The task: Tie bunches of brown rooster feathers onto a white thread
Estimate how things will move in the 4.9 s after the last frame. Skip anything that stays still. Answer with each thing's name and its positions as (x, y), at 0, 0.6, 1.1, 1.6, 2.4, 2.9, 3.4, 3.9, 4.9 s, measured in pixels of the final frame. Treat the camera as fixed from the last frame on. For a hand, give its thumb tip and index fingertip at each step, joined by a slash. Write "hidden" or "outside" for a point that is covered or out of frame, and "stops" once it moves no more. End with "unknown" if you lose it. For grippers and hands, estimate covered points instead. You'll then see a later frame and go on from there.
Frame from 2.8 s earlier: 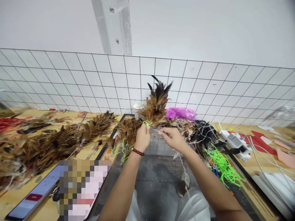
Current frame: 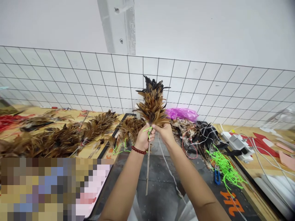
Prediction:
feather duster on a stick: (153, 106) (157, 107) (193, 126) (189, 129) (137, 92) (147, 106) (167, 108) (166, 110) (163, 113)
white thread: (168, 165) (184, 162) (196, 163) (204, 161) (169, 162) (178, 159) (182, 161) (185, 161) (198, 170)
left hand: (151, 122)/(153, 128) (154, 127)/(152, 131) (169, 139)/(167, 131) (162, 138)/(159, 142) (138, 119)/(141, 121) (149, 122)/(150, 126) (161, 130)/(158, 133) unknown
right hand: (153, 125)/(154, 125) (161, 132)/(160, 135) (165, 128)/(163, 129) (191, 129)/(194, 134) (150, 140)/(145, 140) (162, 139)/(161, 139) (165, 127)/(160, 129) (170, 127)/(170, 126) (172, 137)/(170, 138)

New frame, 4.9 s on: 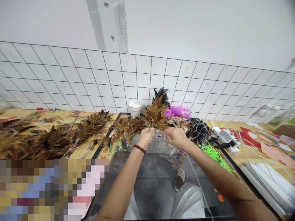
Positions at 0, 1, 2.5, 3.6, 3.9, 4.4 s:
feather duster on a stick: (157, 110) (176, 131) (141, 101) (155, 108) (149, 107) (156, 114)
white thread: (190, 163) (194, 155) (160, 162) (169, 168) (166, 174) (191, 189)
brown feather bunch: hidden hidden (151, 127) (156, 118) (150, 117) hidden
left hand: (155, 127)/(152, 133) (161, 139)/(160, 137) (140, 119)/(141, 124) (154, 126)/(151, 131) (150, 125)/(146, 130) (152, 136)/(149, 140)
right hand: (166, 134)/(164, 135) (174, 124)/(173, 124) (152, 136)/(150, 135) (157, 124)/(156, 121) (161, 132)/(161, 135) (165, 142)/(164, 146)

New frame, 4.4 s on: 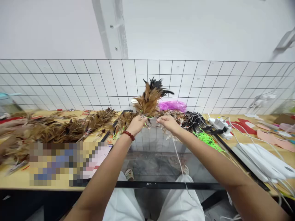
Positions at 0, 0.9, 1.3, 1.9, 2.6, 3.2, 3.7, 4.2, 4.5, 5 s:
feather duster on a stick: (149, 100) (167, 135) (169, 132) (147, 87) (134, 109) (141, 107) (139, 107) (159, 114) (173, 118) (167, 131)
white thread: (177, 155) (185, 168) (201, 167) (171, 126) (157, 146) (156, 146) (154, 147) (178, 153) (179, 153) (184, 156)
brown feather bunch: hidden hidden hidden hidden (148, 117) (144, 114) (142, 115) hidden hidden hidden
left hand: (147, 118)/(145, 121) (149, 137)/(151, 133) (147, 135)/(144, 137) (143, 105)/(143, 108) (136, 121)/(137, 123) (142, 122)/(140, 125) (141, 119)/(141, 124) unknown
right hand: (157, 121)/(156, 125) (153, 122)/(153, 121) (179, 124)/(179, 126) (178, 131)/(178, 132) (149, 126)/(151, 127) (140, 121)/(144, 123) (140, 121)/(144, 124) (154, 122)/(153, 124) (158, 122)/(157, 123) (161, 122)/(161, 122)

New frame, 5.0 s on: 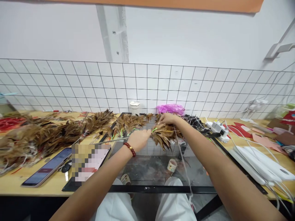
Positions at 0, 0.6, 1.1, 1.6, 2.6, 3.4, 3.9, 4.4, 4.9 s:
feather duster on a stick: (166, 133) (164, 117) (139, 93) (112, 107) (133, 110) (140, 107) (168, 131) (163, 138) (149, 109)
white thread: (183, 158) (199, 159) (166, 145) (145, 145) (152, 159) (173, 157) (181, 162) (184, 165) (184, 160)
left hand: (146, 135)/(148, 134) (144, 125)/(140, 125) (134, 115)/(136, 117) (120, 125)/(124, 124) (133, 125)/(136, 130) (138, 126)/(138, 130) (149, 137)/(149, 137) (145, 142)/(145, 140) (136, 128)/(132, 131)
right hand: (160, 125)/(160, 125) (177, 128)/(180, 130) (172, 146)/(171, 145) (130, 131)/(134, 131) (134, 129)/(135, 127) (150, 131)/(153, 135) (154, 124)/(155, 125) (158, 126)/(157, 126) (161, 128)/(163, 131)

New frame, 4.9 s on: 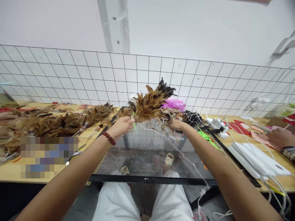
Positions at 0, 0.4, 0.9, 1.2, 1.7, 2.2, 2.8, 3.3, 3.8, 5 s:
feather duster on a stick: (150, 103) (145, 100) (124, 108) (106, 103) (114, 108) (120, 106) (123, 104) (134, 99) hidden (145, 122)
white thread: (182, 155) (162, 157) (163, 149) (142, 158) (143, 157) (144, 156) (145, 154) (147, 152) (158, 153) (169, 151)
brown feather bunch: hidden hidden hidden (133, 117) (140, 114) (132, 116) (132, 114) (137, 111) hidden hidden
left hand: (136, 122)/(132, 124) (141, 118)/(137, 122) (129, 123)/(131, 125) (117, 123)/(120, 123) (124, 124)/(127, 125) (127, 121)/(129, 127) (134, 122)/(133, 125) (139, 118)/(137, 122) unknown
right hand: (161, 123)/(162, 126) (146, 120)/(147, 124) (144, 125)/(145, 130) (127, 128)/(129, 129) (139, 121)/(140, 122) (126, 125)/(133, 126) (129, 123)/(134, 124) (136, 120)/(139, 121) (139, 116)/(138, 119) (158, 116)/(157, 118)

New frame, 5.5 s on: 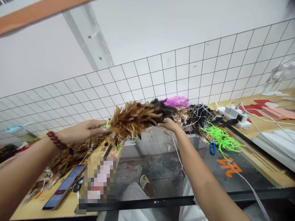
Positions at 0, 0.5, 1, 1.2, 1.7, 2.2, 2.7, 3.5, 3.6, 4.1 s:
feather duster on a stick: (136, 118) (125, 99) (125, 117) (123, 117) (110, 125) (114, 123) (123, 120) (119, 119) (119, 116) (149, 110)
white thread: (178, 153) (160, 163) (165, 171) (165, 169) (150, 168) (150, 169) (152, 169) (153, 169) (155, 172) (180, 166)
brown feather bunch: hidden hidden hidden hidden (140, 124) (139, 122) (129, 127) (127, 127) (125, 126) hidden
left hand: (110, 131)/(112, 130) (130, 122)/(126, 128) (134, 132)/(131, 137) (130, 132)/(128, 138) (121, 138)/(122, 138) (124, 135)/(124, 140) (128, 135)/(130, 138) (131, 133)/(130, 138) (131, 133)/(129, 139) (146, 140)/(141, 143)
right hand: (159, 124)/(160, 126) (138, 133)/(139, 128) (145, 134)/(147, 139) (142, 141)/(145, 146) (140, 132)/(142, 133) (137, 126)/(139, 127) (128, 136)/(133, 135) (133, 134)/(137, 133) (133, 137)/(135, 139) (144, 133)/(144, 134)

